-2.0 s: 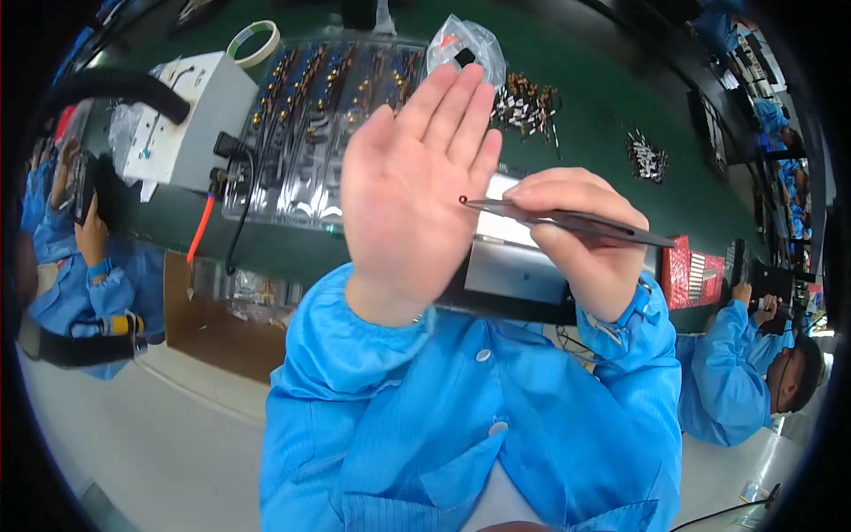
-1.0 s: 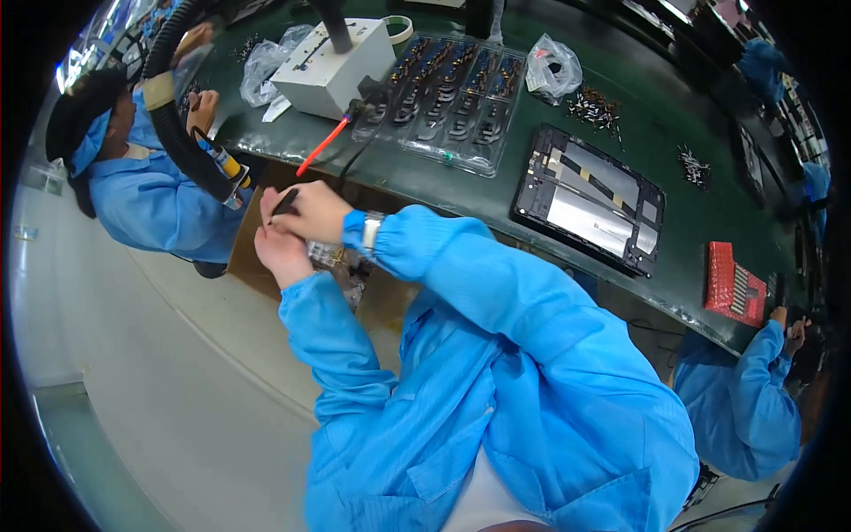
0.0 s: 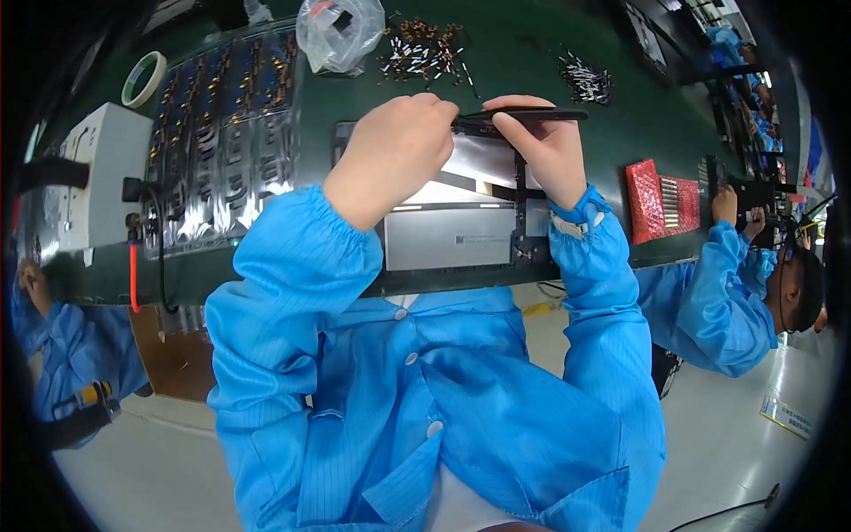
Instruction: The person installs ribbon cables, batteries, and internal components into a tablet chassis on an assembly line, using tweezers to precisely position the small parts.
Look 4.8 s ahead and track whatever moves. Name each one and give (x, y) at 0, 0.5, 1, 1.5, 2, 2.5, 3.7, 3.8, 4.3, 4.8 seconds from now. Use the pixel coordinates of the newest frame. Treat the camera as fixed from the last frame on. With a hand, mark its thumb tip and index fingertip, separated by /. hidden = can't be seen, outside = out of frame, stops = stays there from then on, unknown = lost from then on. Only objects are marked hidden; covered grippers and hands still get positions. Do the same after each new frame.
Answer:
black tweezers: (525, 114) (523, 136) (530, 139) (530, 138) (536, 130) (545, 121) stops
left hand: (440, 130)/(444, 112) (440, 150)/(451, 119) (436, 152)/(451, 115) (434, 150)/(444, 115) (463, 274)/(443, 225) (530, 264)/(454, 255) (503, 292)/(475, 320) (464, 343)/(463, 352) (311, 199)/(292, 243) (208, 80)/(205, 73)
right hand: (498, 123)/(489, 107) (492, 143)/(482, 123) (498, 148)/(490, 127) (498, 145)/(490, 127) (505, 135)/(495, 117) (516, 122)/(509, 103) (520, 118)/(513, 102) (525, 121)/(517, 104) (529, 119)/(526, 101) (522, 120)/(517, 101)

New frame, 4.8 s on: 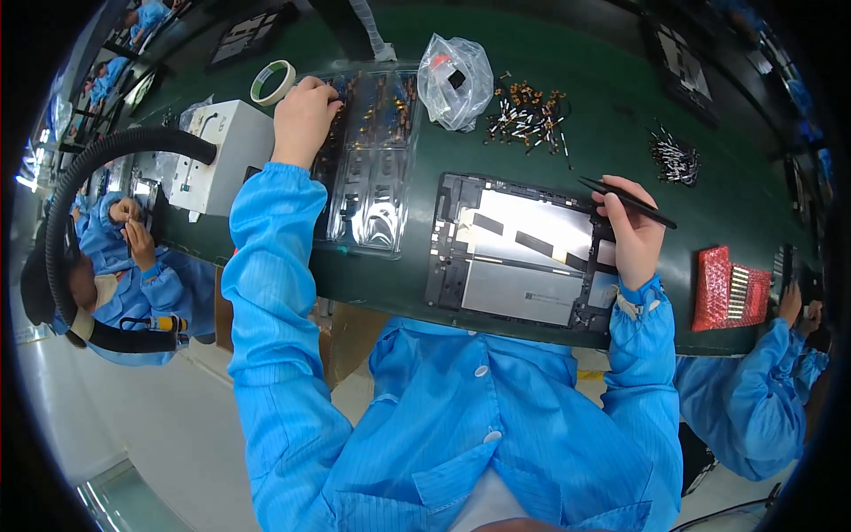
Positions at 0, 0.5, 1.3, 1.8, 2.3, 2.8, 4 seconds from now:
black tweezers: (629, 201) (699, 273) (565, 330) (534, 352) (510, 362) (509, 360) (517, 379)
long black ribbon cable: hidden (317, 132) (554, 265) (504, 310) (474, 331) (469, 319) (467, 307)
thin adhesive backing strip: hidden hidden (556, 266) (342, 308) (269, 320) hidden hidden
left hand: (335, 102)/(333, 95) (315, 144)/(303, 127) (522, 291)/(537, 277) (473, 302)/(497, 289) (265, 321)/(262, 323) (432, 282)/(432, 255) (457, 308)/(452, 300)
right hand: (605, 197)/(604, 177) (663, 258)/(661, 262) (528, 306)/(529, 283) (515, 334)/(504, 303) (486, 350)/(474, 324) (477, 344)/(461, 324) (463, 332)/(471, 313)

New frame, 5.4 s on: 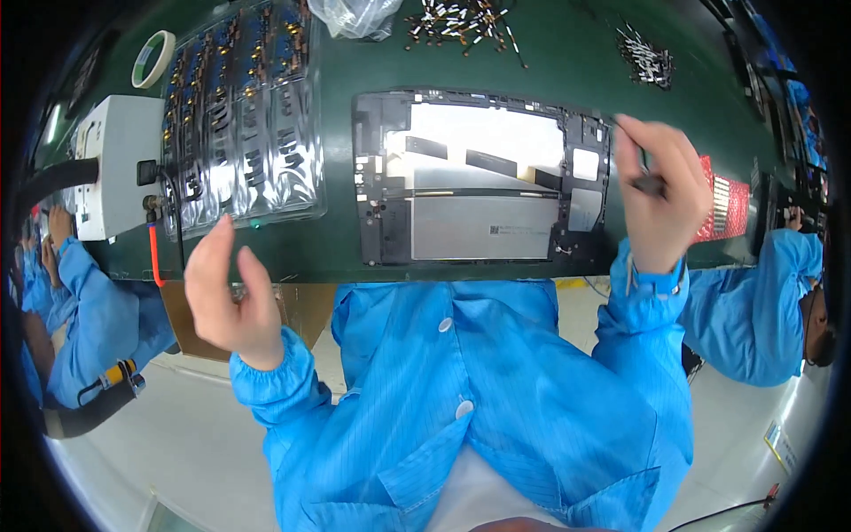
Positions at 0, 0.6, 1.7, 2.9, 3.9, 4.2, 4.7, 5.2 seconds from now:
black tweezers: (649, 184) (514, 164) (616, 171) (622, 168) (522, 151) (519, 155) (527, 136) (508, 138)
long black ribbon cable: (605, 122) (498, 101) (571, 124) (576, 118) (523, 116) stops
left hand: (238, 247)/(226, 225) (446, 96)/(491, 53) (473, 128)/(532, 94) (478, 146)/(527, 131) (461, 301)/(487, 271) (457, 294)/(486, 263) (455, 292)/(482, 257) (495, 250)/(501, 223)
right hand: (624, 140)/(624, 122) (534, 144)/(514, 110) (604, 155)/(606, 128) (595, 163)/(600, 130) (535, 136)/(512, 105) (538, 138)/(513, 108) (531, 135)/(511, 95) (519, 149)/(508, 118)

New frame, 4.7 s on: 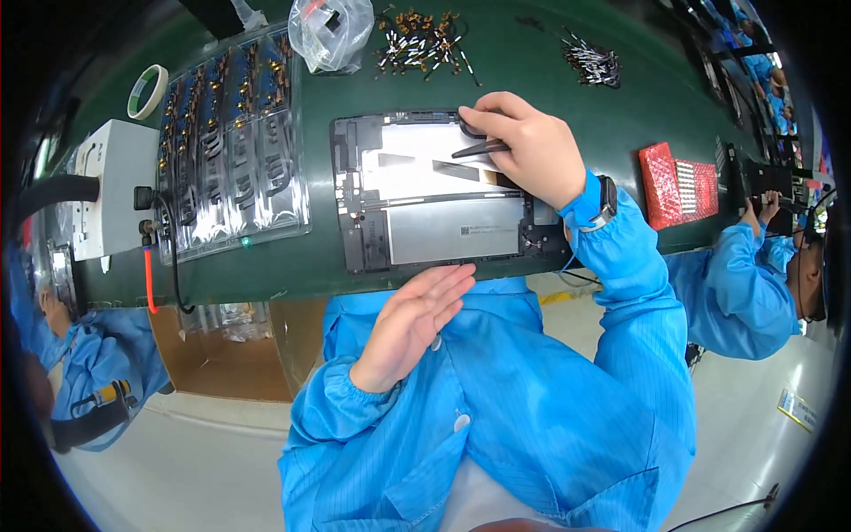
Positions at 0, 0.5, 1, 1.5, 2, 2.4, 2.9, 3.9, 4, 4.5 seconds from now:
black tweezers: (487, 148) (470, 151) (475, 149) (481, 146) (487, 144) (596, 182) (592, 75) outside outside (617, 23)
tablet chassis: (449, 190) (454, 194) (592, 155) (720, 217) (455, 180) (449, 186) (526, 35) outside outside outside
left hand: (436, 297)/(458, 265) (466, 251)/(470, 226) (558, 238)/(614, 212) (620, 254)/(654, 212) (484, 236)/(492, 213) (356, 300)/(334, 249) outside/(269, 215) unknown
right hand: (491, 147)/(468, 113) (480, 160)/(468, 134) (604, 50)/outside (677, 76)/(658, 11) (495, 147)/(461, 106) (577, 178)/(573, 128) (652, 89)/(629, 79) outside outside (564, 7)/outside

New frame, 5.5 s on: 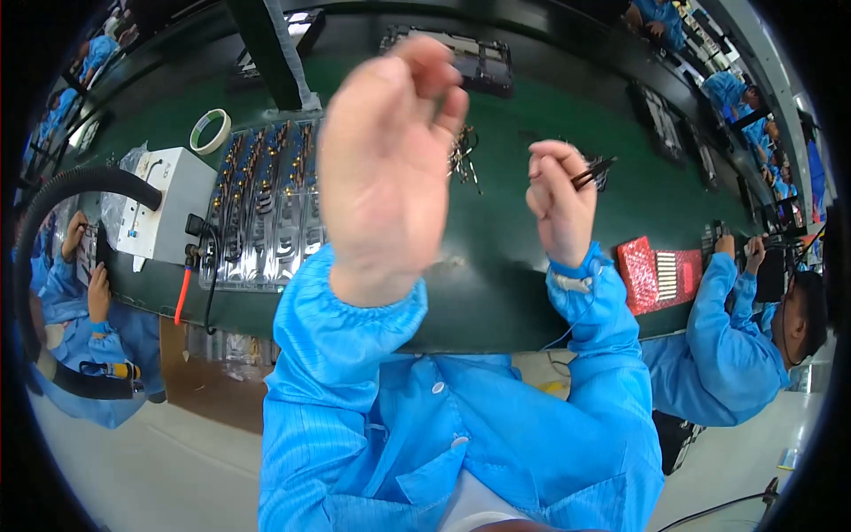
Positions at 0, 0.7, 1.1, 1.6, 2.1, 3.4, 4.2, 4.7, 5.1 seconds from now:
black tweezers: (588, 174) (574, 122) (545, 138) (539, 149) (538, 207) (517, 197) (529, 199) (522, 192) (563, 189)
pile of small gold-tipped flex cables: (461, 153) (440, 140) (442, 162) (445, 178) (441, 182) (441, 184) (439, 187) (443, 185) (451, 180)
left hand: (363, 71)/(370, 152) (484, 173)/(480, 137) (493, 191)/(486, 155) (492, 218)/(485, 184) (495, 231)/(487, 206) (499, 231)/(498, 207) (497, 234)/(498, 205) (497, 247)/(509, 218) (482, 240)/(496, 215)
right hand: (545, 158)/(531, 144) (557, 124)/(554, 116) (544, 144)/(546, 138) (533, 155)/(537, 140) (528, 201)/(523, 191) (508, 198)/(505, 187) (515, 201)/(511, 189) (513, 194)/(512, 182) (545, 194)/(538, 188)

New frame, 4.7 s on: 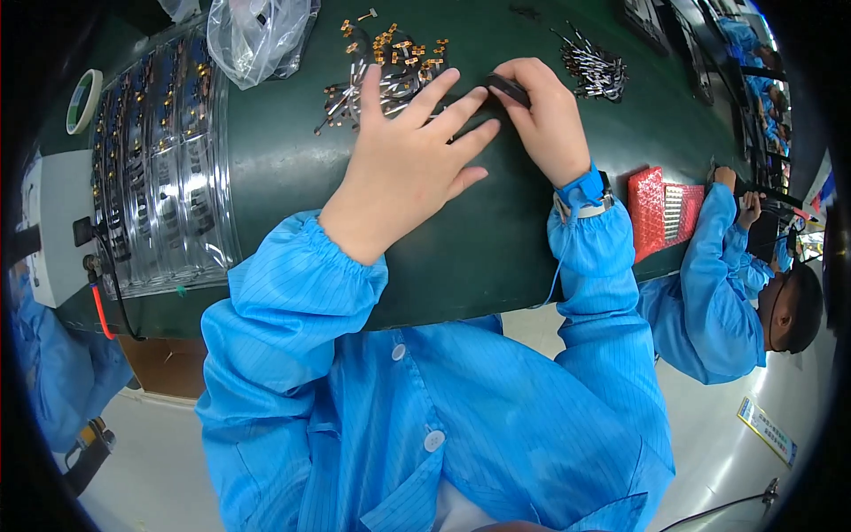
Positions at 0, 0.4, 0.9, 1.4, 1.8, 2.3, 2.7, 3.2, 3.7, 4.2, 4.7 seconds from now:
black tweezers: (511, 89) (570, 91) (577, 93) (652, 70) (556, 23) (522, 76) (544, 109) (536, 123) (535, 109) (509, 119) (544, 108)
pile of small gold-tipped flex cables: (386, 80) (398, 71) (392, 69) (389, 67) (381, 63) (381, 80) (381, 77) (383, 85) stops
small gold-tipped flex cable: (468, 98) (485, 105) (495, 101) (612, 63) hidden hidden hidden hidden hidden hidden hidden
small gold-tipped flex cable: hidden hidden hidden hidden hidden (461, 87) (465, 90) (466, 95) (474, 93) (472, 94) (480, 99)
left hand: (471, 168)/(491, 128) (450, 156)/(470, 121) (444, 149)/(468, 112) (440, 142)/(431, 134) (432, 131)/(440, 94) (441, 156)/(448, 129) (449, 149)/(458, 100) (457, 161)/(466, 114) (466, 150)/(478, 106) (467, 158)/(475, 111) (477, 156)/(480, 110)
right hand: (497, 91)/(497, 74) (543, 95)/(533, 85) (549, 93)/(542, 83) (633, 63)/(628, 56) (544, 24)/(554, 17) (511, 81)/(514, 68) (527, 104)/(530, 91) (514, 125)/(516, 100) (520, 106)/(511, 82) (511, 113)/(489, 89) (523, 105)/(522, 90)

